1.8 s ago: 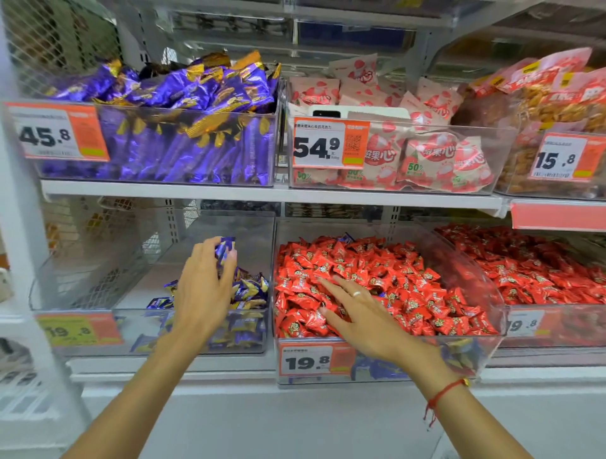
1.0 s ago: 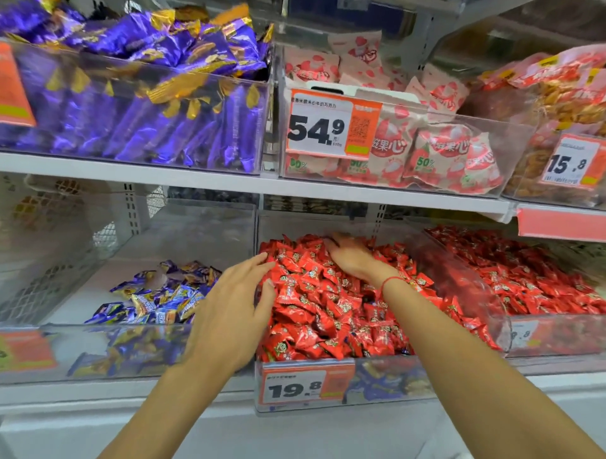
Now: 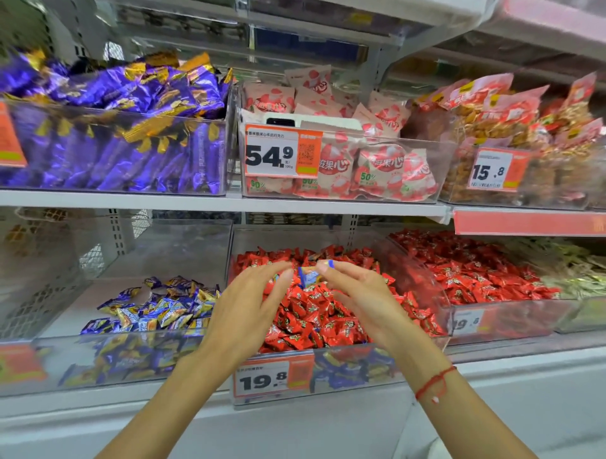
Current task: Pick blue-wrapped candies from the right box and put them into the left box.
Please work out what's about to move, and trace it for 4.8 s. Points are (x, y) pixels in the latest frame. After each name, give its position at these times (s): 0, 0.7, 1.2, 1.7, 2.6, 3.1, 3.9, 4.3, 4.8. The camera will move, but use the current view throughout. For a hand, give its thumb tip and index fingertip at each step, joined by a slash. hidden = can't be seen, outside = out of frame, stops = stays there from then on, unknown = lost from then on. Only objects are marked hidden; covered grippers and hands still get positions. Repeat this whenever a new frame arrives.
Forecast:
blue-wrapped candy: hidden (279, 282) (242, 242) (202, 249) (185, 258) hidden hidden hidden hidden
blue-wrapped candy: hidden hidden hidden hidden hidden hidden (310, 330) (306, 326) (312, 310)
left hand: (292, 270)/(294, 261) (194, 262)/(193, 242) (237, 239)/(252, 233) (195, 244)/(211, 250) (198, 247)/(201, 261) (245, 279)/(254, 262) (301, 284)/(299, 255) (264, 297)/(277, 293) (260, 296)/(274, 283)
right hand: (318, 267)/(313, 266) (275, 284)/(271, 278) (252, 245)/(240, 240) (267, 265)/(268, 268) (329, 271)/(317, 268) (304, 303)/(296, 289) (346, 283)/(331, 273) (305, 324)/(302, 318) (307, 316)/(308, 307)

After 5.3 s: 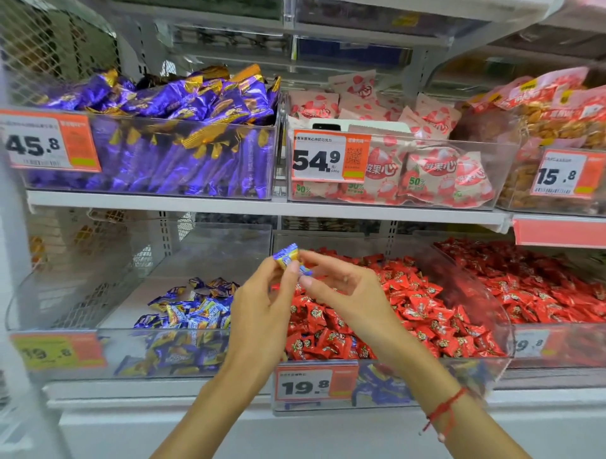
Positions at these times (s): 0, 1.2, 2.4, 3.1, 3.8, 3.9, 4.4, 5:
blue-wrapped candy: hidden hidden hidden hidden hidden hidden (310, 270) (272, 261)
blue-wrapped candy: hidden hidden hidden hidden hidden hidden (317, 295) (309, 281)
left hand: (296, 261)/(306, 273) (244, 262)/(253, 262) (277, 267)/(293, 279) (267, 253)/(258, 238) (233, 290)/(223, 270) (236, 289)/(229, 264) (310, 268)/(308, 247) (274, 259)/(282, 247)
right hand: (301, 280)/(298, 249) (336, 303)/(326, 279) (301, 273)/(305, 261) (313, 271)/(319, 263) (288, 334)/(282, 320) (289, 330)/(296, 321) (312, 278)/(300, 279) (299, 273)/(295, 265)

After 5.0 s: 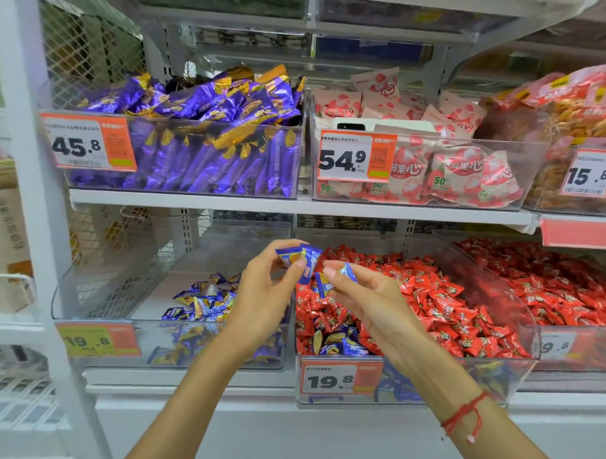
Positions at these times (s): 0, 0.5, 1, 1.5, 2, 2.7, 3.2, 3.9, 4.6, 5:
blue-wrapped candy: hidden hidden hidden (359, 286) (337, 279) (232, 246) hidden hidden hidden hidden
blue-wrapped candy: hidden hidden hidden hidden (347, 292) (281, 249) hidden hidden hidden hidden
blue-wrapped candy: hidden hidden hidden hidden hidden hidden hidden (336, 334) (266, 268) hidden
left hand: (302, 257)/(310, 245) (243, 268)/(240, 249) (307, 294)/(312, 272) (315, 285)/(312, 273) (343, 282)/(351, 268) (232, 235)/(230, 231) (280, 272)/(285, 258) (305, 288)/(298, 266) (277, 272)/(277, 259) (234, 273)/(239, 262)
right hand: (326, 271)/(321, 263) (290, 280)/(283, 259) (347, 354)/(316, 335) (351, 305)/(350, 303) (335, 303)/(326, 286) (278, 254)/(279, 242) (347, 275)/(337, 270) (342, 333)/(337, 328) (331, 286)/(331, 281) (277, 259)/(260, 257)

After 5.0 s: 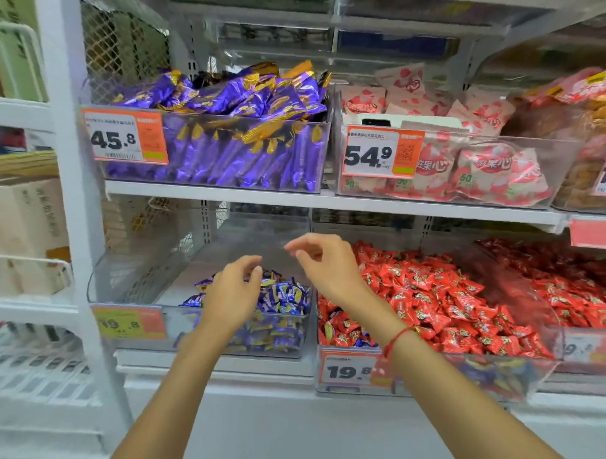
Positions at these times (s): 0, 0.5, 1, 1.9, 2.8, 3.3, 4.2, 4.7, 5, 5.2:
blue-wrapped candy: hidden hidden hidden (474, 343) (456, 274) (407, 279) (407, 280) (418, 291) (409, 279) (412, 288)
blue-wrapped candy: hidden hidden hidden hidden (463, 344) (463, 344) (438, 287) hidden hidden hidden
left hand: (257, 265)/(261, 254) (386, 292)/(415, 288) (474, 344)/(478, 322) (429, 321)/(402, 284) (441, 307)/(442, 268) (414, 291)/(403, 270) (409, 288)/(416, 281) (431, 292)/(433, 297) (417, 276)/(421, 282) (420, 286)/(424, 293)
right hand: (300, 252)/(283, 249) (498, 295)/(478, 285) (533, 346)/(510, 306) (469, 315)/(452, 306) (467, 276)/(457, 273) (469, 307)/(467, 309) (446, 284)/(438, 278) (454, 299)/(443, 294) (519, 348)/(528, 350) (509, 349)/(514, 349)

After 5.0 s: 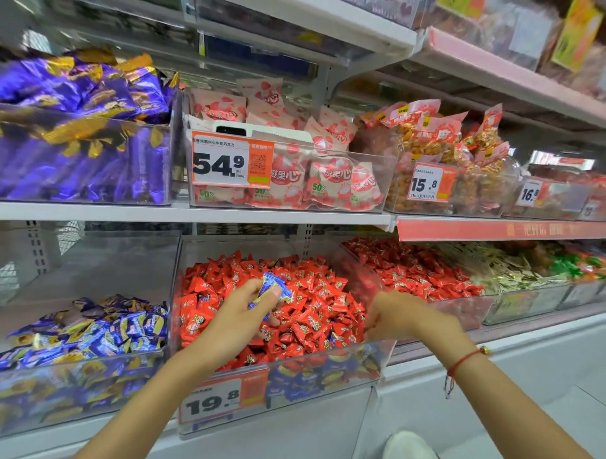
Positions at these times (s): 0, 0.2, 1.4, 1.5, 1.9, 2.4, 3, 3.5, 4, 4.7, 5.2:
blue-wrapped candy: (272, 288) (275, 297) (271, 299) (274, 300) (257, 281) (191, 263) hidden hidden hidden hidden hidden
blue-wrapped candy: hidden hidden hidden hidden hidden hidden hidden (207, 303) (207, 303) (222, 275) (160, 261)
left hand: (278, 284)/(285, 289) (282, 294)/(288, 299) (279, 299)/(275, 304) (288, 296)/(276, 308) (269, 278)/(250, 301) (211, 255)/(207, 257) (129, 285)/(120, 267) (182, 298)/(184, 264) (186, 295)/(173, 265) (231, 290)/(232, 256) (167, 262)/(171, 247)
right hand: (370, 334)/(377, 333) (364, 336)/(367, 334) (337, 336)/(333, 330) (337, 339)/(331, 330) (297, 279)/(297, 275) (226, 275)/(214, 265) (257, 310)/(245, 305) (224, 316)/(209, 300) (221, 296)/(212, 290) (225, 269)/(230, 266) (237, 325)/(224, 302)

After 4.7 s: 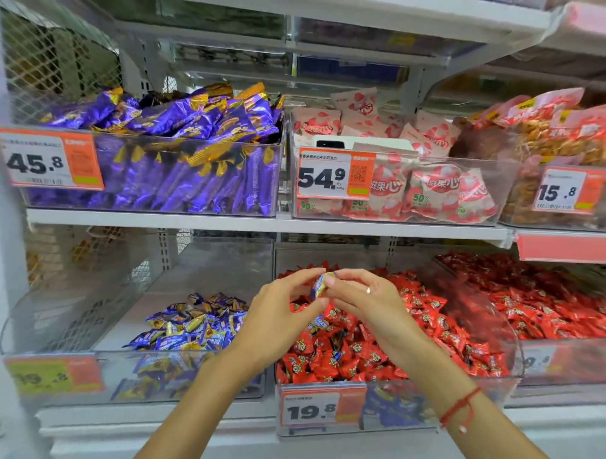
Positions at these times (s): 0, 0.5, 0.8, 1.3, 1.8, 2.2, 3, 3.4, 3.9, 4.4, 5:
blue-wrapped candy: (320, 285) (266, 267) (280, 278) (261, 265) hidden hidden hidden hidden hidden hidden hidden
blue-wrapped candy: hidden (322, 328) (324, 300) (274, 267) hidden hidden hidden hidden hidden hidden hidden
blue-wrapped candy: hidden hidden hidden hidden hidden (337, 340) (268, 279) (274, 289) (269, 295) (277, 299) (299, 301)
blue-wrapped candy: hidden hidden hidden hidden hidden hidden hidden hidden hidden (329, 350) (321, 307)
left hand: (329, 301)/(330, 267) (272, 269)/(276, 255) (286, 279)/(292, 266) (275, 259)/(271, 257) (294, 315)/(280, 281) (292, 313)/(282, 279) (270, 274)/(273, 263) (276, 283)/(277, 272) (271, 285)/(273, 276) (280, 288)/(282, 280) (305, 292)/(306, 280)
right hand: (325, 280)/(327, 277) (327, 335)/(313, 310) (322, 314)/(324, 285) (323, 296)/(324, 252) (345, 339)/(319, 323) (331, 342)/(341, 328) (305, 333)/(297, 315) (373, 308)/(362, 309) (342, 326)/(331, 322) (328, 356)/(311, 336) (317, 326)/(317, 329)

